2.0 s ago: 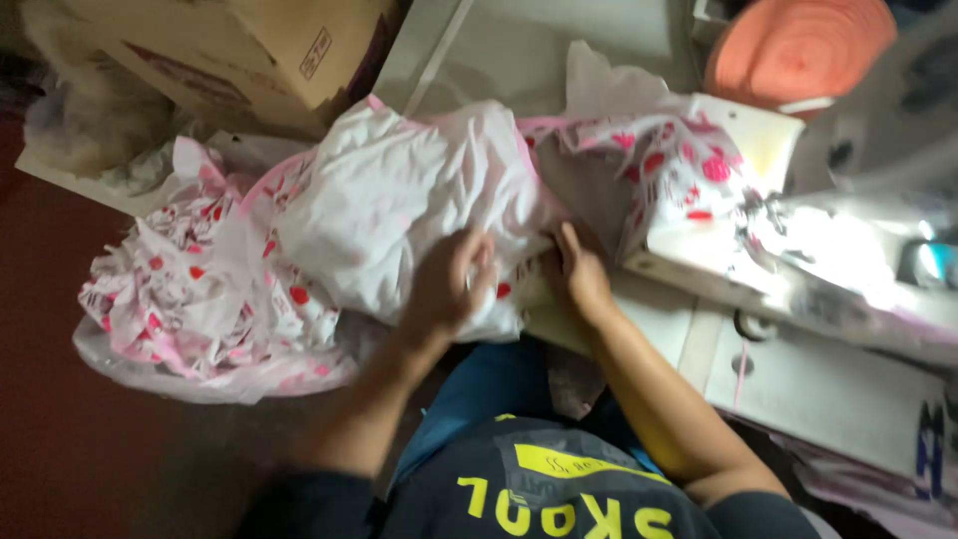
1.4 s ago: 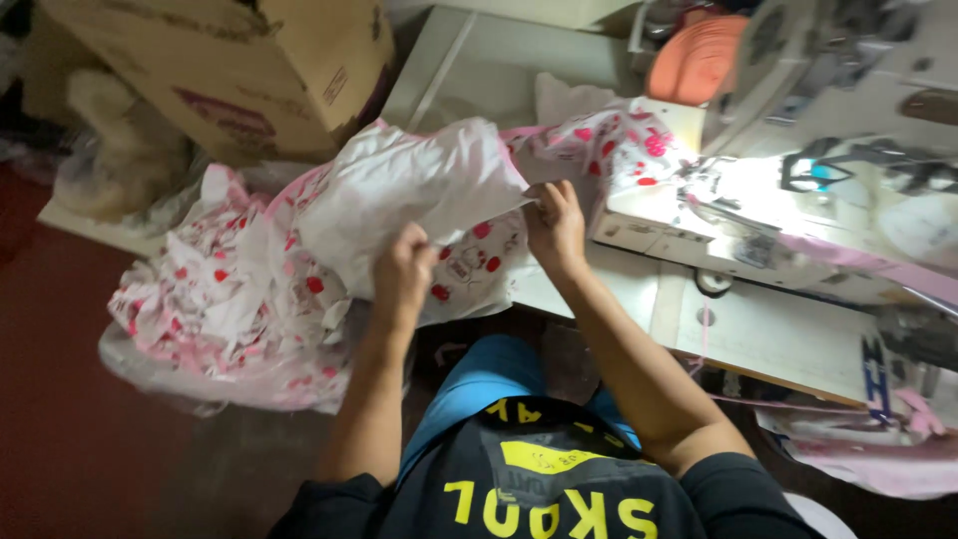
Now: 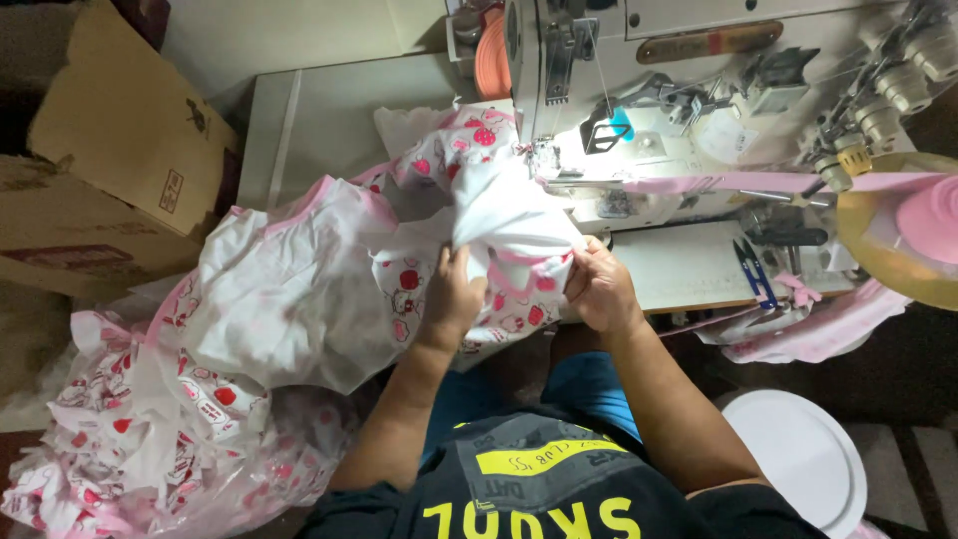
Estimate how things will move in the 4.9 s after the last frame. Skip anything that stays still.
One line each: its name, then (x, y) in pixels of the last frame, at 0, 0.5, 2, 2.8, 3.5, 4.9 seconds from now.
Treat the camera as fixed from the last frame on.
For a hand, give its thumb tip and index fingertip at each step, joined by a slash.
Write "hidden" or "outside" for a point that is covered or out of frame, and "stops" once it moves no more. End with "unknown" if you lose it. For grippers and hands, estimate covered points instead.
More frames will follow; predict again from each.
white strawberry-print garment with pink trim: (494, 247) (507, 247) (476, 166) (452, 150) stops
white strawberry-print garment with pink trim: (292, 292) (292, 292) (292, 292) (296, 270) (297, 268) (462, 276)
left hand: (479, 280)/(473, 248) (484, 258)/(472, 235) (469, 160)/(468, 165) (390, 302)/(376, 286) (347, 320)/(346, 321) (519, 232)/(525, 200)
right hand: (574, 250)/(574, 246) (584, 306)/(582, 309) (544, 211)/(538, 202) (468, 272)/(462, 263) (412, 247)/(395, 231) (570, 286)/(568, 285)

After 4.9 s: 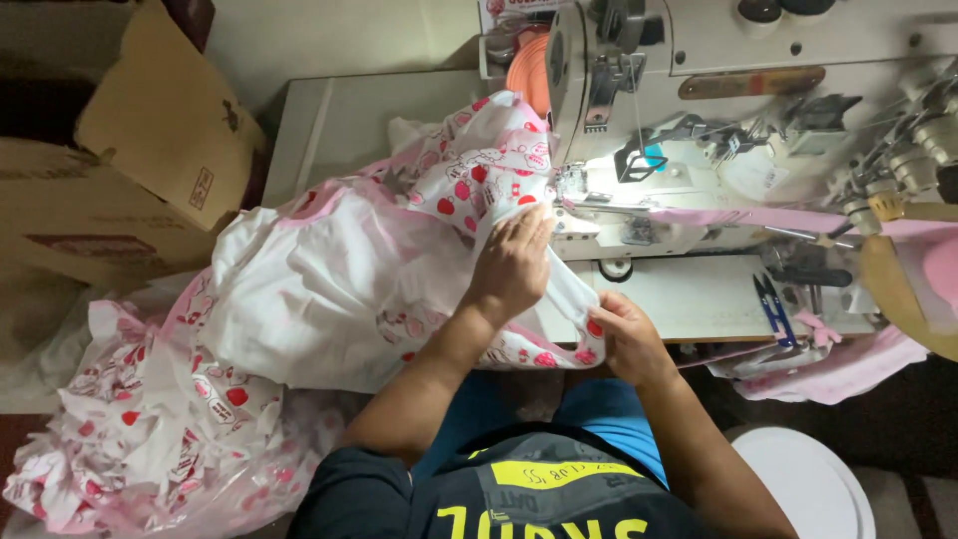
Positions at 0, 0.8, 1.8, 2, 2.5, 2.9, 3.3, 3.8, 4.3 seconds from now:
white strawberry-print garment with pink trim: (486, 292) (532, 268) (519, 239) (520, 229) (503, 179) (485, 188) stops
white strawberry-print garment with pink trim: (307, 292) (307, 292) (307, 292) (307, 292) (307, 292) (327, 281) (320, 282) (318, 288) (342, 285)
left hand: (547, 252)/(554, 221) (493, 270)/(492, 237) (501, 309)/(530, 279) (499, 258)/(513, 257) (483, 188)/(497, 157) (404, 343)/(394, 329) (382, 360)/(374, 358) (384, 360)/(377, 359) (387, 218)/(380, 212)
right hand: (592, 308)/(589, 307) (603, 325)/(601, 331) (589, 294)/(592, 269) (583, 266)/(581, 243) (570, 240)/(562, 232) (460, 298)/(455, 296) (430, 330)/(423, 301) (421, 329)/(416, 299) (477, 308)/(466, 293)

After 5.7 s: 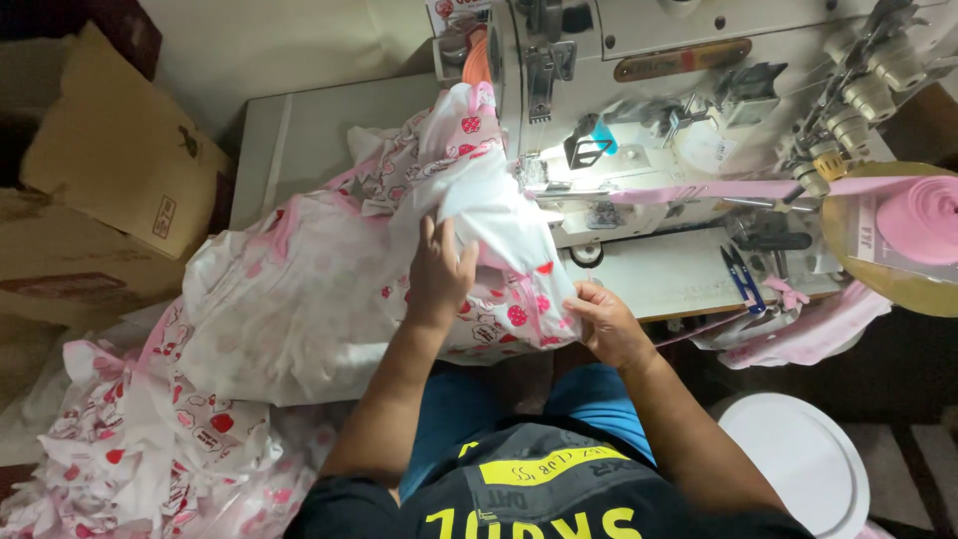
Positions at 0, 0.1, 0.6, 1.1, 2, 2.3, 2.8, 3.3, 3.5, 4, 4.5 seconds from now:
white strawberry-print garment with pink trim: (486, 255) (490, 254) (493, 241) (476, 235) (445, 174) (445, 174) (445, 174) (445, 174) (445, 174) (445, 174) hidden
white strawberry-print garment with pink trim: (292, 299) (292, 299) (292, 299) (292, 299) (302, 297) (294, 304) (427, 313) (490, 295) (503, 295) (494, 270) (489, 249)
left hand: (470, 245)/(456, 215) (467, 224)/(450, 198) (479, 212)/(465, 190) (461, 254)/(479, 248) (396, 348)/(392, 345) (382, 357)/(379, 353) (503, 248)/(503, 233) (525, 232)/(514, 202) (527, 215)/(516, 196) (462, 275)/(451, 263) (469, 171)/(452, 160)
right hand: (562, 299)/(564, 300) (556, 296)/(559, 299) (551, 279)/(548, 262) (546, 260)/(543, 239) (484, 297)/(469, 287) (405, 316)/(395, 290) (514, 305)/(508, 284) (567, 284)/(561, 274) (573, 273)/(574, 272) (569, 307)/(571, 314) (543, 274)/(544, 278)

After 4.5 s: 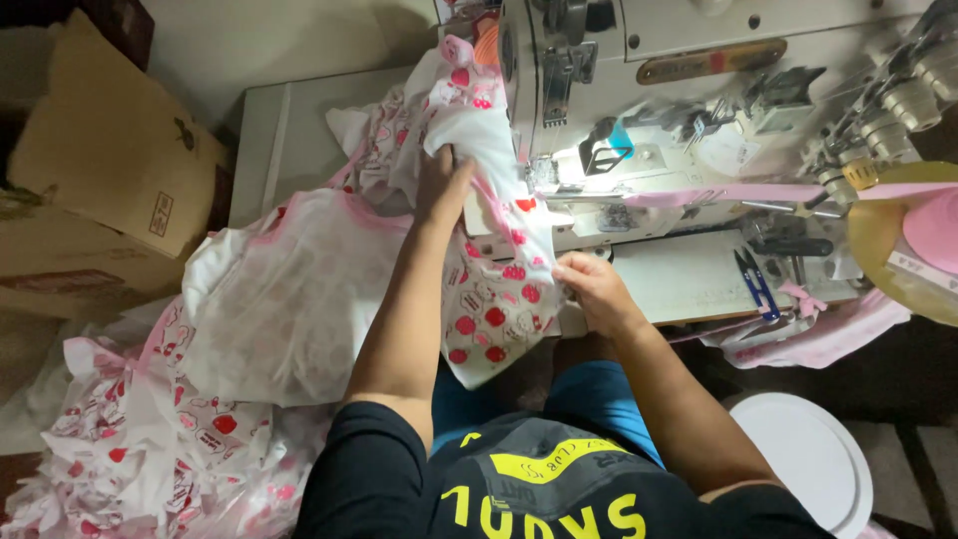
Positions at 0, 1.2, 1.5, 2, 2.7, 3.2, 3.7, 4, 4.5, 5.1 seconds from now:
white strawberry-print garment with pink trim: (494, 247) (450, 181) (451, 182) (451, 182) (451, 182) (451, 182) (451, 182) (451, 182) hidden hidden
white strawberry-print garment with pink trim: (292, 299) (292, 299) (315, 293) (314, 298) (328, 306) (511, 311) (527, 294) (513, 277) (494, 256) (502, 263)
left hand: (473, 162)/(456, 150) (438, 176)/(447, 143) (393, 337)/(388, 337) (341, 345)/(348, 355) (298, 301)/(285, 300) (525, 244)/(523, 212) (521, 248)/(520, 222) (475, 270)/(458, 238) (475, 158)/(458, 160) (482, 307)/(502, 267)
right hand: (549, 271)/(549, 275) (556, 235)/(550, 219) (524, 294)/(511, 279) (400, 261)/(403, 258) (413, 295)/(400, 287) (583, 301)/(579, 300) (595, 292)/(588, 291) (588, 313)/(586, 317) (553, 271)/(554, 278) (565, 299)/(566, 265)

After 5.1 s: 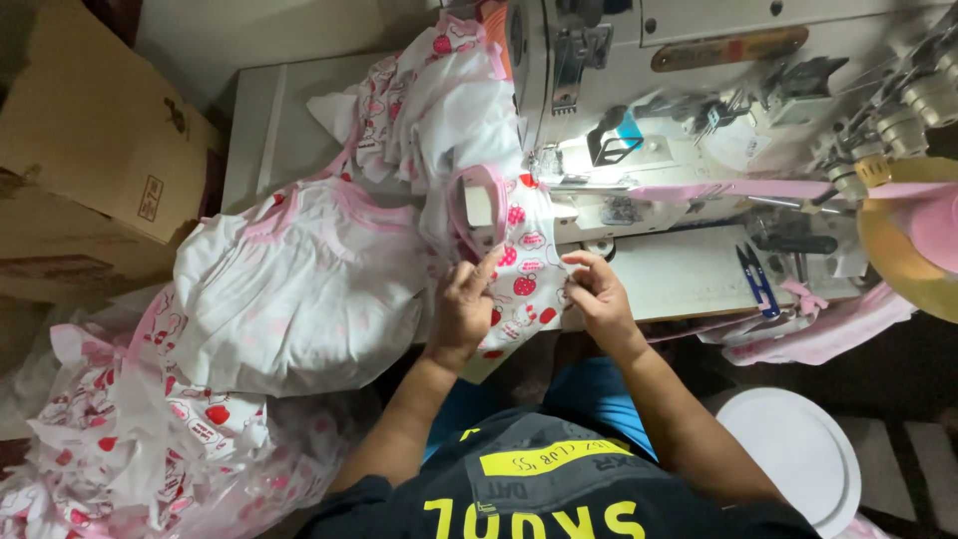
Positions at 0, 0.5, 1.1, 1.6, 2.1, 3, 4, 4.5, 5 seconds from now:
white strawberry-print garment with pink trim: (501, 247) (472, 183) (450, 186) (450, 186) (450, 186) (450, 186) (450, 186) hidden hidden
white strawberry-print garment with pink trim: (299, 284) (299, 284) (291, 283) (290, 289) (271, 313) (492, 294) (510, 278) (489, 248) (497, 238)
left hand: (480, 293)/(501, 253) (467, 165)/(487, 142) (388, 348)/(385, 346) (373, 347)/(375, 349) (324, 255)/(315, 258) (528, 233)/(532, 201) (480, 275)/(473, 249) (471, 162)/(452, 131) (484, 290)/(497, 245)
right hand: (563, 286)/(564, 253) (549, 217)/(540, 207) (497, 300)/(481, 288) (413, 318)/(393, 289) (425, 295)/(410, 279) (557, 269)/(556, 274) (576, 284)/(570, 282) (542, 256)/(543, 259) (568, 275)/(569, 246)

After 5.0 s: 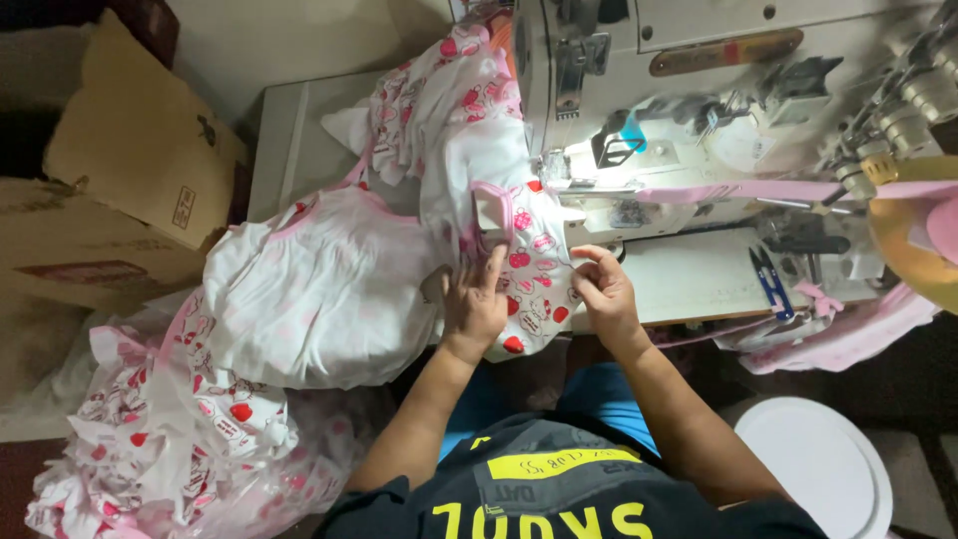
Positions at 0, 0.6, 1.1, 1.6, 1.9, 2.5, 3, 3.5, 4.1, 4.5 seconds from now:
white strawberry-print garment with pink trim: (501, 240) (485, 171) (462, 169) (461, 159) (461, 159) (461, 159) (461, 159) hidden hidden hidden
white strawberry-print garment with pink trim: (322, 292) (322, 292) (305, 285) (299, 291) (285, 306) (473, 290) (526, 274) (506, 230) (506, 230) (509, 239)
left hand: (492, 293)/(504, 248) (471, 163)/(490, 137) (407, 290)/(403, 292) (392, 341)/(390, 343) (338, 270)/(329, 268) (543, 217)/(529, 189) (485, 290)/(485, 270) (472, 179)/(457, 158) (514, 351)/(540, 321) (510, 306)/(528, 282)
right hand: (574, 277)/(574, 249) (555, 218)/(551, 211) (463, 220)/(460, 208) (423, 289)/(411, 270) (443, 274)/(435, 261) (591, 271)/(593, 273) (587, 298)/(585, 296) (570, 296)/(565, 299) (565, 280)/(560, 280) (574, 288)/(575, 256)

